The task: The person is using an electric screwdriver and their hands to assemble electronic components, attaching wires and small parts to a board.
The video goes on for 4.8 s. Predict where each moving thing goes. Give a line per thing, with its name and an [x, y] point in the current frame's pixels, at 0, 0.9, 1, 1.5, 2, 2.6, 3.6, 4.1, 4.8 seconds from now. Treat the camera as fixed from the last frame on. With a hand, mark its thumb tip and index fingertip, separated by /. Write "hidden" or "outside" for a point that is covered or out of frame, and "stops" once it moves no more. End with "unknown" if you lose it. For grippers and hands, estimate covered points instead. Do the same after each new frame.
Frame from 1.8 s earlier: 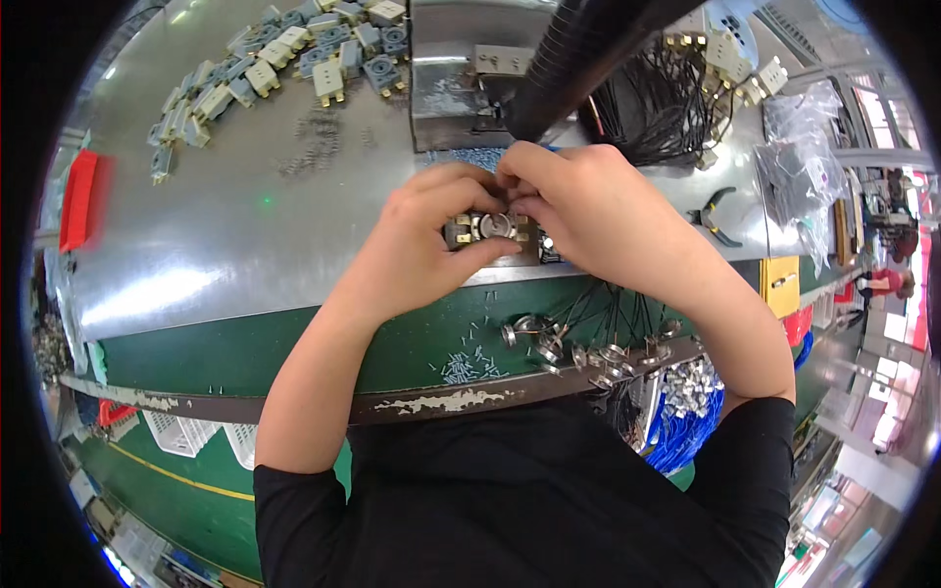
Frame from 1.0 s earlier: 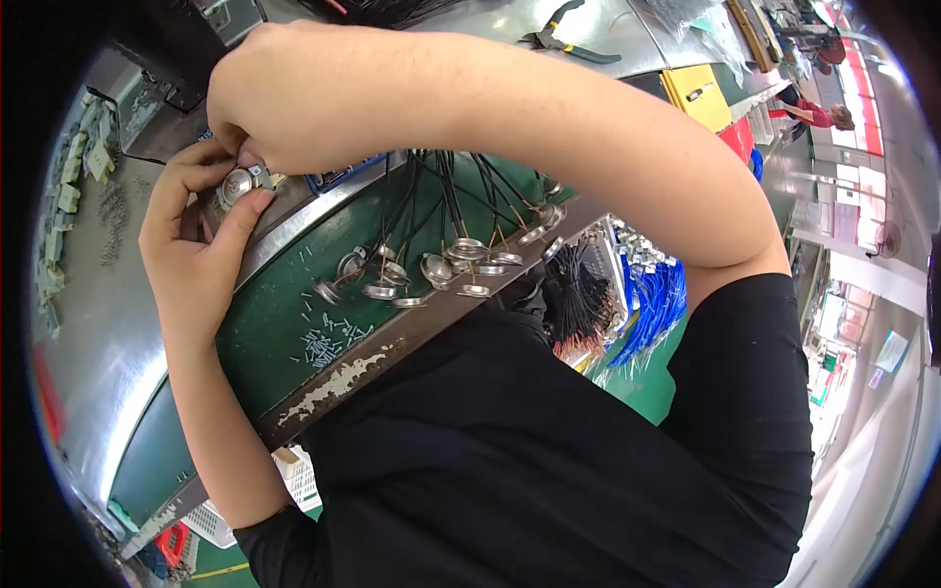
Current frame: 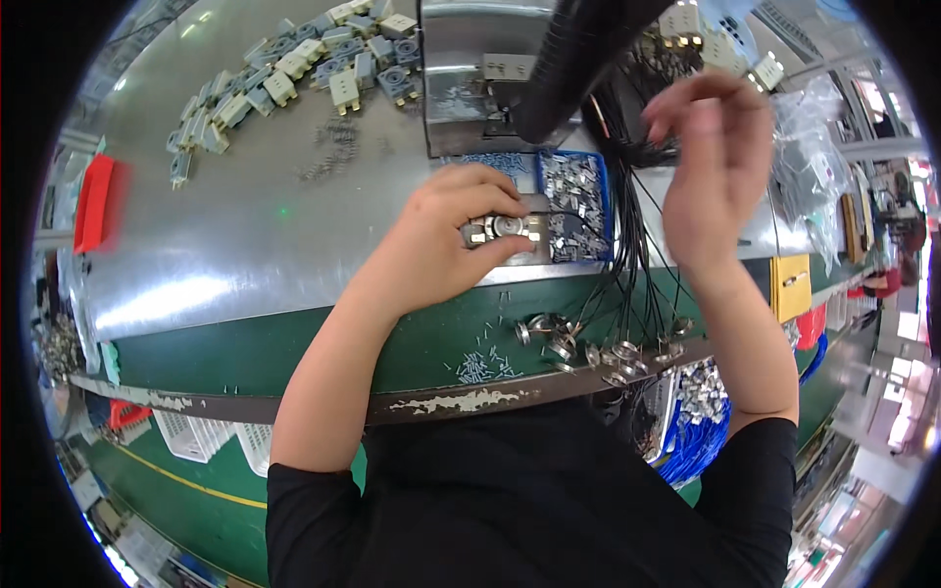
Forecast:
black electric screwdriver: [585, 44] outside outside outside [612, 1] [662, 105] [664, 152] outside outside
right hand: [692, 104]/[689, 66] outside [817, 6]/outside outside unknown

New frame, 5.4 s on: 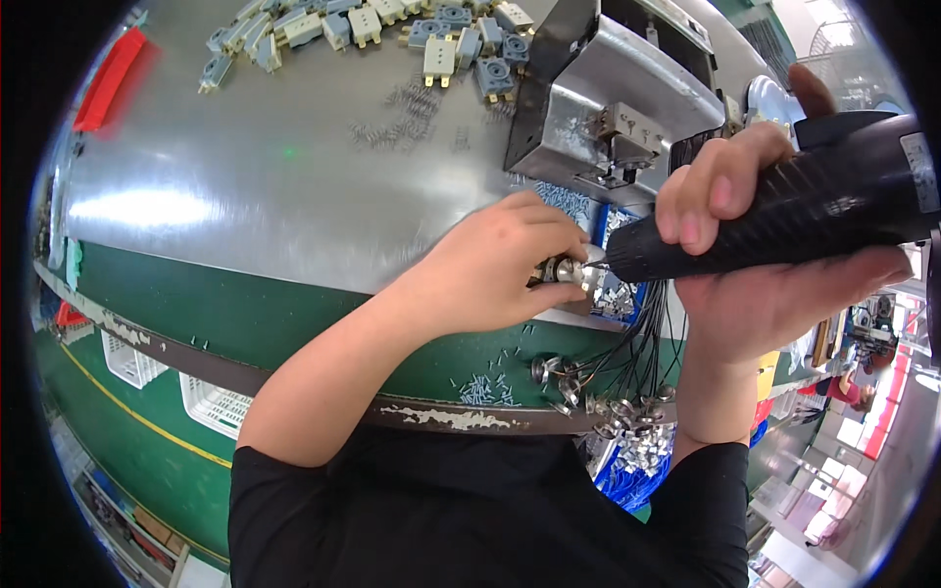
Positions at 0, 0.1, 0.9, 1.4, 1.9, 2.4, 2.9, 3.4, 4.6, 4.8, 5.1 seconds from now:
black electric screwdriver: [787, 203] [761, 209] [707, 269] [715, 277] [800, 172] [783, 135] stops
switch block with metal disc and black wire: [562, 269] [558, 270] [557, 270] [554, 270] [561, 306] [567, 308] [566, 286] [809, 179] [792, 171] stops
metal disc with black wire: hidden hidden hidden hidden hidden hidden hidden hidden [718, 388] [746, 409] [623, 299]
left hand: [574, 293]/[575, 260] [570, 298]/[569, 257] [572, 295]/[572, 260] [569, 297]/[570, 262] [565, 314]/[584, 292] [565, 314]/[579, 290] [566, 301]/[571, 262] [580, 364]/[592, 326] [570, 372]/[580, 364] [575, 374]/[584, 365] [590, 382]/[618, 281]
right hand: [921, 293]/[751, 47] [906, 303]/[727, 57] [797, 426]/[709, 161] [834, 401]/[731, 111] [807, 186]/[743, 88] [605, 337]/[603, 290] [577, 310]/[599, 280] [786, 175]/[802, 189] [704, 356]/[703, 322] [739, 369]/[722, 324] [644, 331]/[646, 272]

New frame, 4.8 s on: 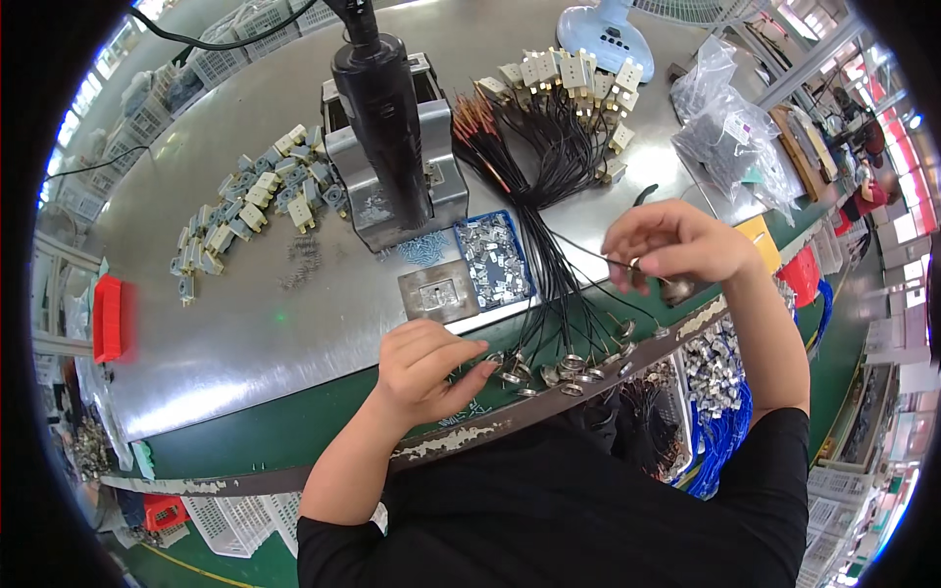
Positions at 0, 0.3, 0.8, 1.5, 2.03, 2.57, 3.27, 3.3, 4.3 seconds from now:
metal disc with black wire: [675, 291] [451, 284] [426, 327] [444, 319] [454, 334] [448, 333] [428, 292] [430, 294] [433, 306]
left hand: [487, 357]/[479, 346] [483, 356]/[439, 276] [406, 316]/[431, 329] [448, 320]/[464, 314] [447, 339]/[472, 313] [475, 370]/[440, 339] [416, 298]/[415, 283] [417, 297]/[416, 283] [439, 309]/[447, 292]
right hand: [629, 264]/[591, 240] [484, 295]/[460, 255] [465, 312]/[450, 298] [477, 314]/[463, 300] [482, 322]/[476, 304] [465, 322]/[470, 312] [467, 314]/[437, 284] [468, 311]/[437, 283] [475, 305]/[434, 278]

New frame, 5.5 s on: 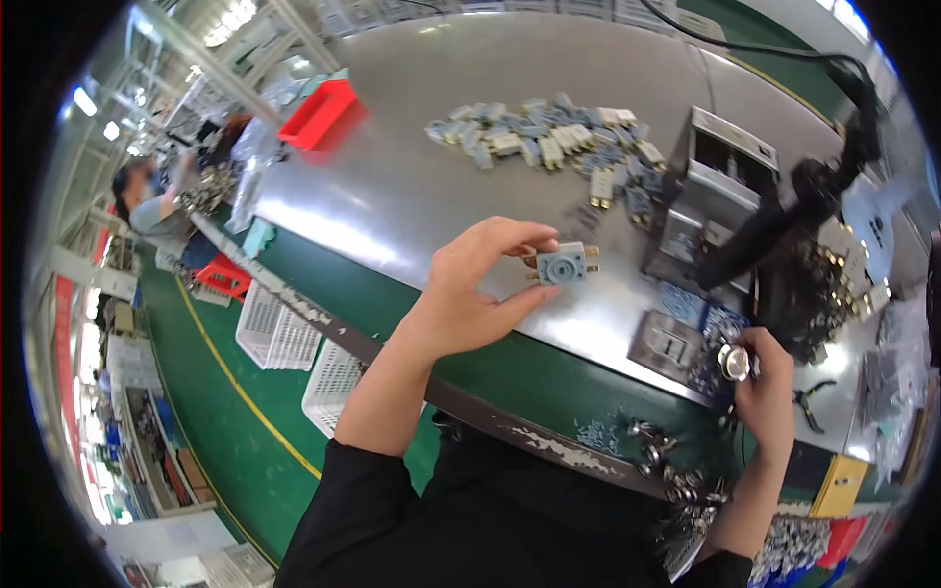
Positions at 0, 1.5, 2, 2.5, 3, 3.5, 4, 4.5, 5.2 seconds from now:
metal disc with black wire: [734, 362] [706, 385] [710, 388] [717, 362] [754, 327] [700, 334] [683, 350] [682, 354] [673, 349]
grey switch block with brass tabs: [562, 265] [673, 344] [673, 344] [673, 344] [670, 347] [673, 344] [663, 350] [668, 353] [662, 344]
small metal spring: hidden hidden [632, 286] [655, 302] hidden hidden hidden hidden hidden
left hand: [541, 287]/[548, 227] [638, 282]/[637, 276] [630, 291]/[632, 282] [649, 294]/[665, 291] [668, 356]/[677, 343] [669, 361]/[677, 337] [678, 369]/[694, 335] [680, 378]/[689, 350] [670, 366]/[682, 341]
right hand: [741, 356]/[744, 346] [732, 394]/[723, 373] [728, 407]/[725, 391] [735, 378]/[730, 379] [761, 350]/[741, 340] [718, 354]/[712, 343] [708, 368]/[705, 361] [712, 368]/[707, 357] [716, 362]/[700, 348]

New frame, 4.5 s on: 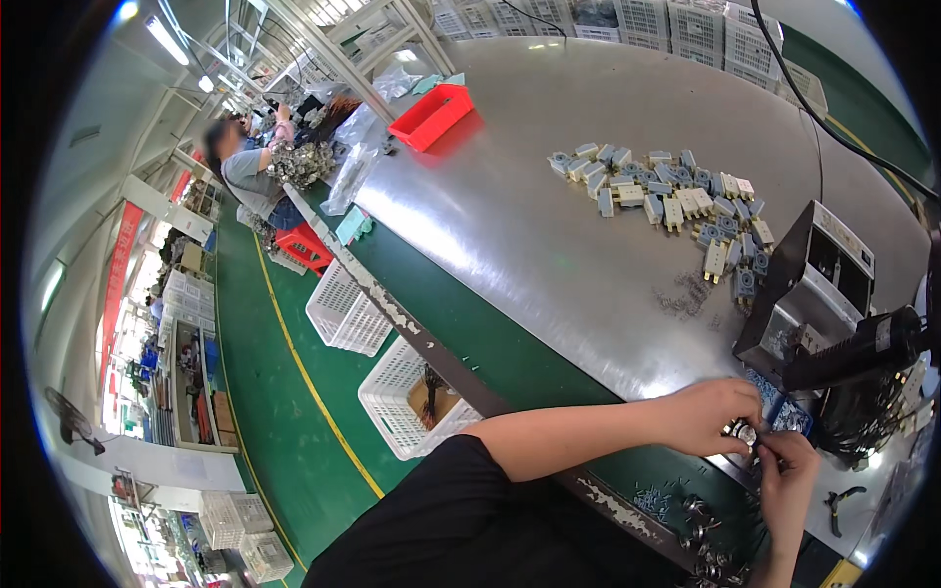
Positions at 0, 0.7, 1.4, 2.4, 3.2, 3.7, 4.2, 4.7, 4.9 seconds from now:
black electric screwdriver: [860, 353] [860, 353] [860, 353] [860, 353] [860, 353] [874, 336] [903, 319] [902, 306] [896, 311]
right hand: [767, 451]/[765, 439] [771, 446]/[762, 430] [770, 443]/[763, 425] [762, 430]/[773, 409] [762, 425]/[775, 410] [898, 378]/[861, 275] unknown

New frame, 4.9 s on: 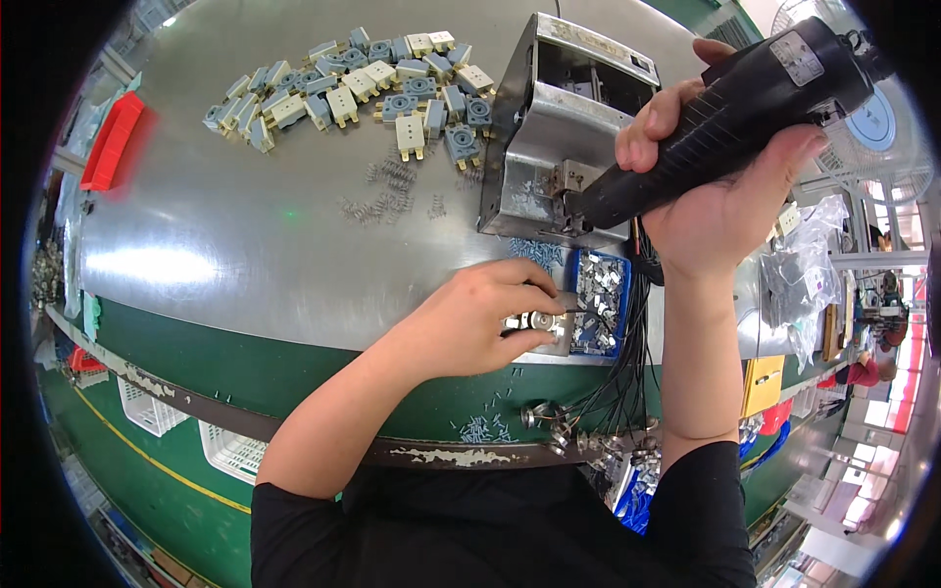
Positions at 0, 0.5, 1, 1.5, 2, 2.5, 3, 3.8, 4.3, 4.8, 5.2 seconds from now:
black electric screwdriver: [728, 125] [738, 298] [732, 294] [717, 307] [706, 314] [768, 168] [731, 128] [750, 130] [719, 120] [734, 218] [699, 221]
right hand: [841, 168]/[695, 50] [838, 390]/[734, 163] [828, 397]/[723, 173] [804, 417]/[695, 200] [781, 440]/[682, 251] [874, 278]/[773, 86] [824, 146]/[771, 56] [856, 152]/[730, 61] [841, 162]/[701, 48] [888, 365]/[696, 68] [821, 298]/[622, 109]

